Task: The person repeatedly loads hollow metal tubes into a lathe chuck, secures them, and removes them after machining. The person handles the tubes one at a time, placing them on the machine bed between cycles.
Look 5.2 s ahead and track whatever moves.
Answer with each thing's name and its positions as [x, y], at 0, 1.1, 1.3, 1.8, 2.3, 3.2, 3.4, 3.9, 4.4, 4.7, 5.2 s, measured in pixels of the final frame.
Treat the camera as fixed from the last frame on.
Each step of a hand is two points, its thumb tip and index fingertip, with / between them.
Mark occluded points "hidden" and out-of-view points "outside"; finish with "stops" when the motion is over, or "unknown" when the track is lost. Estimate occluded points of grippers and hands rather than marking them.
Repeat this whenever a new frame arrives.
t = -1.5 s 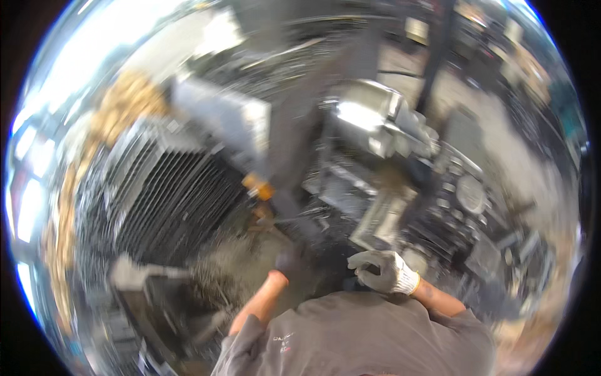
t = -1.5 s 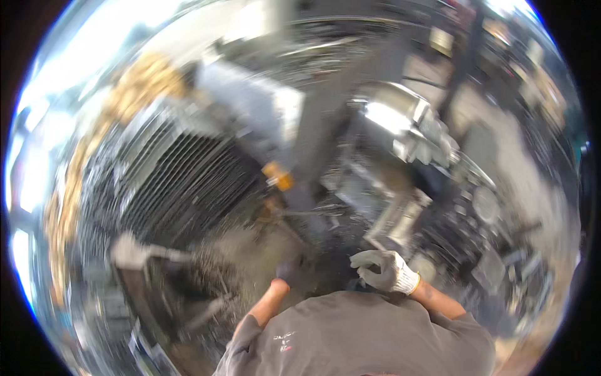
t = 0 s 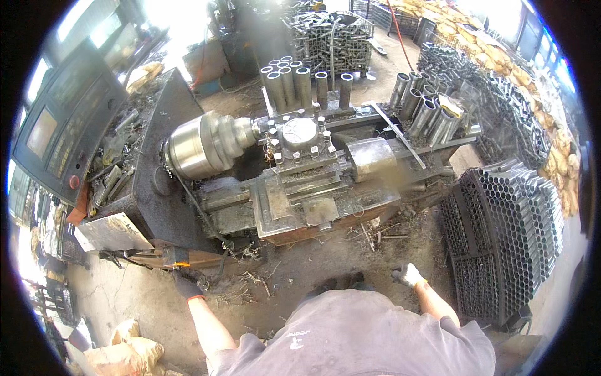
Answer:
hollow steel tube: [255, 129] [255, 129] [255, 129] [255, 129] [255, 129] [273, 132] [297, 127] hidden hidden hidden hidden
hollow steel tube: [304, 88] [304, 88] [304, 88] [304, 88] [304, 88] [304, 88] [304, 88] [309, 99] [278, 129] [259, 133] [254, 130]
clump of metal shavings: hidden hidden hidden [274, 151] [254, 49] hidden hidden hidden hidden hidden hidden
left hand: [173, 270]/[179, 267] [272, 151]/[268, 151] [269, 150]/[265, 151] [272, 150]/[270, 145] [281, 191]/[279, 185] [262, 132]/[256, 121] [261, 134]/[254, 121] [251, 159]/[241, 144] [213, 265]/[213, 264] [179, 286]/[189, 288] [178, 285]/[184, 286]
right hand: [393, 274]/[393, 272] [403, 209]/[400, 200] [383, 155]/[373, 144] [267, 149]/[268, 154] [249, 52]/[249, 50] [292, 135]/[288, 137] [319, 130]/[317, 128] [315, 92]/[316, 91] [299, 134]/[298, 128] [276, 142]/[272, 136] [308, 130]/[306, 126]

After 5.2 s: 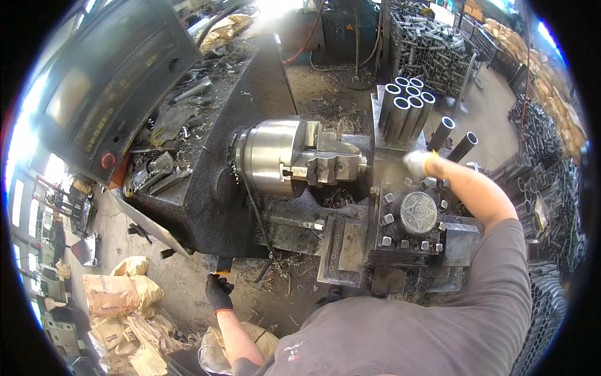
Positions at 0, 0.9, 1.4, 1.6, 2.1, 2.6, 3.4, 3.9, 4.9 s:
hollow steel tube: hidden [443, 309] [343, 338] [302, 365] outside outside stops
left hand: [207, 274]/[213, 275] [274, 260]/[271, 234] [305, 349]/[299, 346] outside outside outside outside outside outside
right hand: [408, 173]/[406, 166] [430, 317]/[436, 288] [343, 343]/[336, 341] [309, 368]/[298, 357] outside outside outside unknown

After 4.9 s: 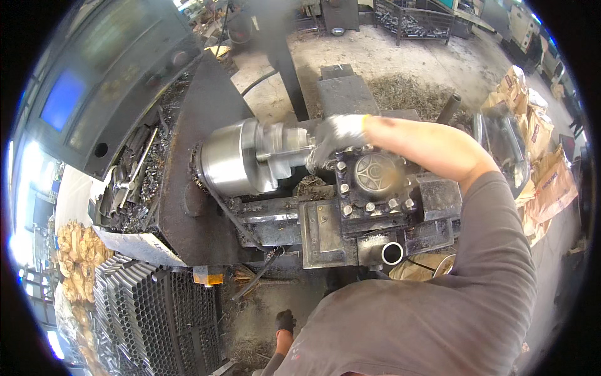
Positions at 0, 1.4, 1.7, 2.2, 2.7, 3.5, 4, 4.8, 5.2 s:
hollow steel tube: [384, 254] [384, 254] [384, 254] [384, 254] [384, 254] [342, 133] [292, 141] [298, 144] [298, 144]
hollow steel tube: [309, 144] [308, 148] [325, 146] [481, 190] hidden hidden hidden hidden hidden
left hand: [291, 308]/[292, 309] [309, 203]/[299, 176] [318, 151]/[314, 129] [291, 146]/[295, 129] [301, 177]/[302, 152] [216, 292]/[226, 286] [205, 287]/[215, 287] [172, 104]/[148, 86] [258, 220]/[244, 211]
right hand: [315, 160]/[308, 159] [322, 142]/[322, 134] [321, 154]/[316, 149] [474, 213]/[477, 208] [470, 259]/[477, 248] [367, 128]/[368, 123] [310, 144]/[300, 122] [375, 259]/[367, 246] [356, 277]/[344, 272]

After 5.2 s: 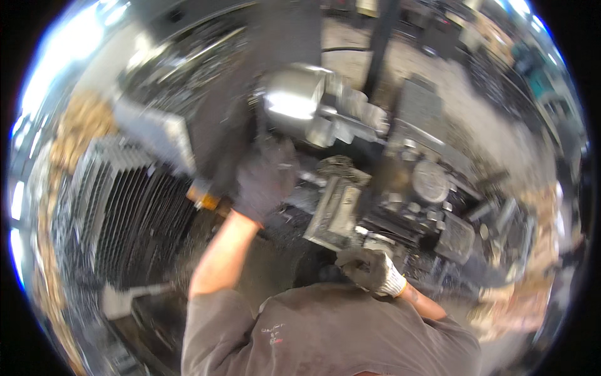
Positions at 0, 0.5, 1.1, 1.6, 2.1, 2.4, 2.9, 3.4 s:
pair of steel tubes: hidden hidden hidden hidden [67, 205] [75, 200] [81, 214] [148, 362]
left hand: [289, 166]/[280, 151] outside outside outside [178, 354]/[185, 357] [178, 347]/[187, 351] [145, 306]/[152, 306] [158, 360]/[160, 355]
right hand: [352, 270]/[343, 259] [259, 290]/[258, 285] [230, 290]/[231, 283] [198, 299]/[200, 296] [95, 224]/[93, 220] [79, 203]/[78, 193] [85, 209]/[85, 206] [163, 342]/[155, 349]

